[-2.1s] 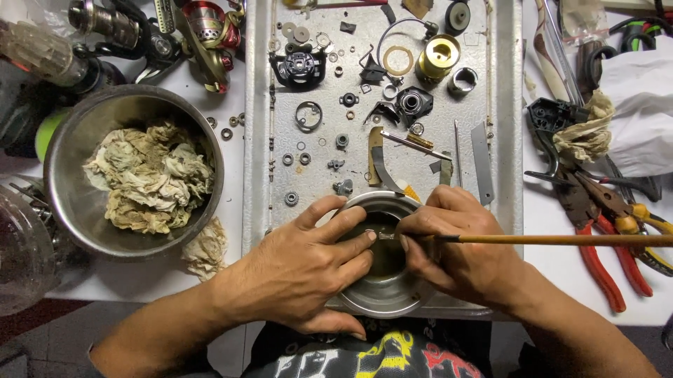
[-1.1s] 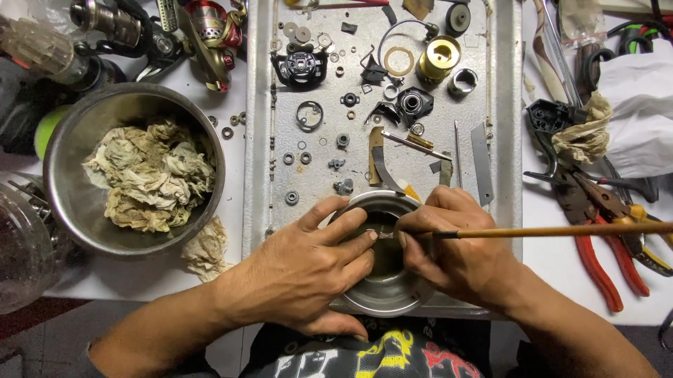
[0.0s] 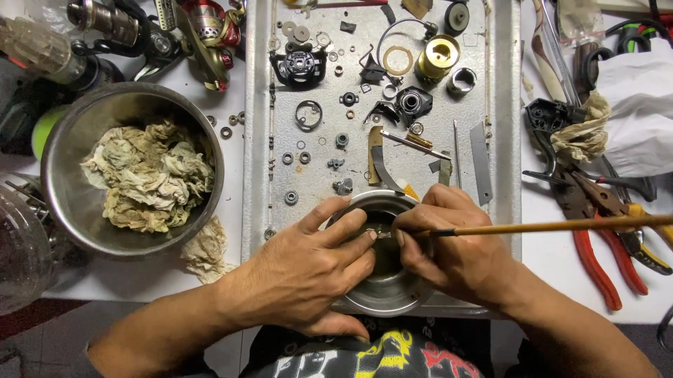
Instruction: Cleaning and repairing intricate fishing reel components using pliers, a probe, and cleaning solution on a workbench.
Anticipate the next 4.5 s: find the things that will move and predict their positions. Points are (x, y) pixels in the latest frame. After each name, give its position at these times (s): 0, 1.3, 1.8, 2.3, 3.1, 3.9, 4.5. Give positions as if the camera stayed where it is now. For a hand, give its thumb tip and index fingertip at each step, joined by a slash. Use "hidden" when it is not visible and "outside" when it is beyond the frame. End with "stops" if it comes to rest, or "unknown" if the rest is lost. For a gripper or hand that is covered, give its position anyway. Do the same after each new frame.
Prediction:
long wooden-handled paintbrush: (536, 227) (538, 247) (534, 258) (547, 221) (541, 231) (535, 254) (540, 248)
left hand: (374, 346)/(363, 254) (372, 347)/(363, 253) (371, 345)/(358, 255) (367, 341)/(378, 254) (364, 303)/(365, 259) (367, 310)/(367, 261) (363, 309)/(366, 261)
right hand: (400, 234)/(399, 230) (402, 235)/(400, 232) (398, 241)/(397, 234) (413, 225)/(413, 226) (409, 240)/(406, 232) (403, 244)/(404, 239) (402, 243)/(404, 240)

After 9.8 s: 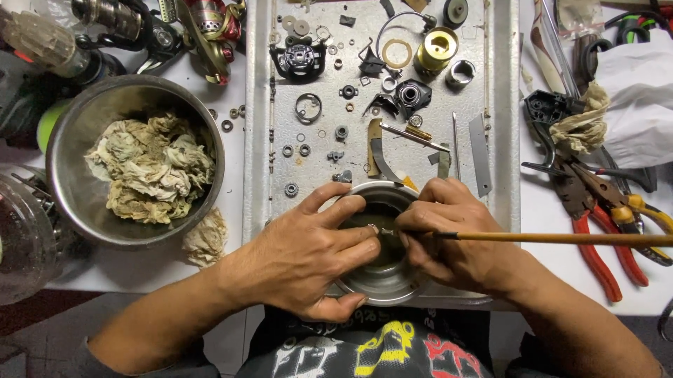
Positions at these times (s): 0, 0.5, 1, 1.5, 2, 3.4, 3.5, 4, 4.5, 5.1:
long wooden-handled paintbrush: (536, 238) (537, 239) (534, 244) (535, 246) (539, 234) (538, 240) (541, 235) (536, 248) (537, 251) (539, 253)

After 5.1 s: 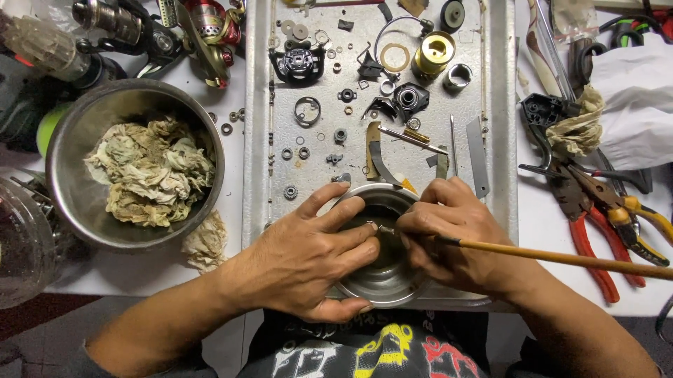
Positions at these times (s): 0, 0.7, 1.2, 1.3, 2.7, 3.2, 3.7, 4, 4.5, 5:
long wooden-handled paintbrush: (536, 254) (539, 247) (537, 228) (537, 235) (539, 239) (544, 248) (544, 233) (547, 231) (538, 235) (538, 229)
left hand: (373, 307)/(368, 248) (367, 306)/(366, 253) (368, 304)/(368, 250) (366, 302)/(370, 250) (375, 316)/(367, 255) (374, 318)/(370, 254) (374, 321)/(387, 256) (371, 317)/(385, 253) (371, 309)/(378, 249) (370, 307)/(371, 249)
right hand: (404, 235)/(403, 230) (405, 229)/(405, 229) (407, 232)/(407, 227) (406, 233)/(406, 228) (405, 236)/(406, 231) (408, 230)/(409, 228) (407, 232)/(406, 225) (416, 227)/(413, 225) (406, 232)/(406, 230) (406, 232)/(408, 228)

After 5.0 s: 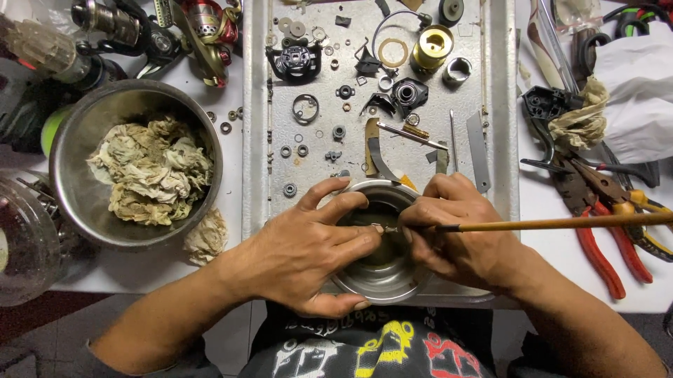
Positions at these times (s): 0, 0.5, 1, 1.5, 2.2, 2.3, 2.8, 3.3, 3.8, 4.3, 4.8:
long wooden-handled paintbrush: (538, 224) (542, 234) (543, 229) (539, 229) (541, 218) (541, 226) (541, 233) (566, 208) (545, 84) (517, 58) (506, 49)
left hand: (368, 303)/(370, 245) (368, 305)/(366, 248) (368, 307)/(370, 244) (368, 305)/(368, 246) (370, 308)/(363, 248) (369, 307)/(367, 245) (370, 309)/(365, 249) (368, 311)/(368, 252) (375, 251)/(377, 225) (385, 227)/(370, 224) (384, 227)/(366, 225)
right hand: (405, 229)/(407, 224) (408, 230)/(409, 227) (409, 232)/(408, 227) (405, 232)/(406, 229) (408, 229)/(406, 224) (406, 232)/(404, 227) (407, 233)/(404, 229) (434, 218)/(424, 213) (519, 146)/(547, 165) (501, 99)/(539, 118) (503, 75)/(552, 76)

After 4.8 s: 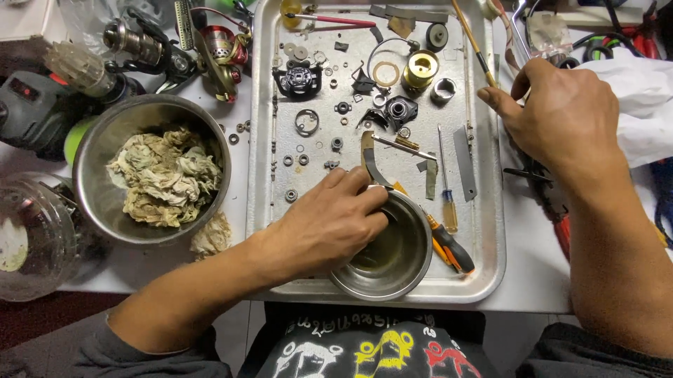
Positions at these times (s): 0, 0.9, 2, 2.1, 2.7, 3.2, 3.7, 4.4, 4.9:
tiny metal ball bearing: hidden hidden (394, 216) (393, 217) (367, 201) stops
left hand: (378, 227)/(363, 226) (393, 245)/(381, 240) (386, 221)/(384, 173) (384, 222)/(386, 173) (363, 205)/(368, 155) (361, 196)/(355, 146) (363, 197)/(358, 144) (362, 204)/(361, 143) (361, 205)/(361, 140)
right hand: (484, 92)/(528, 93) (431, 172)/(457, 162) (393, 223)/(401, 202) (392, 222)/(398, 206) (399, 259)/(417, 202) (411, 281)/(428, 181) (412, 289)/(428, 170) (416, 295)/(422, 169) (416, 296)/(421, 166)

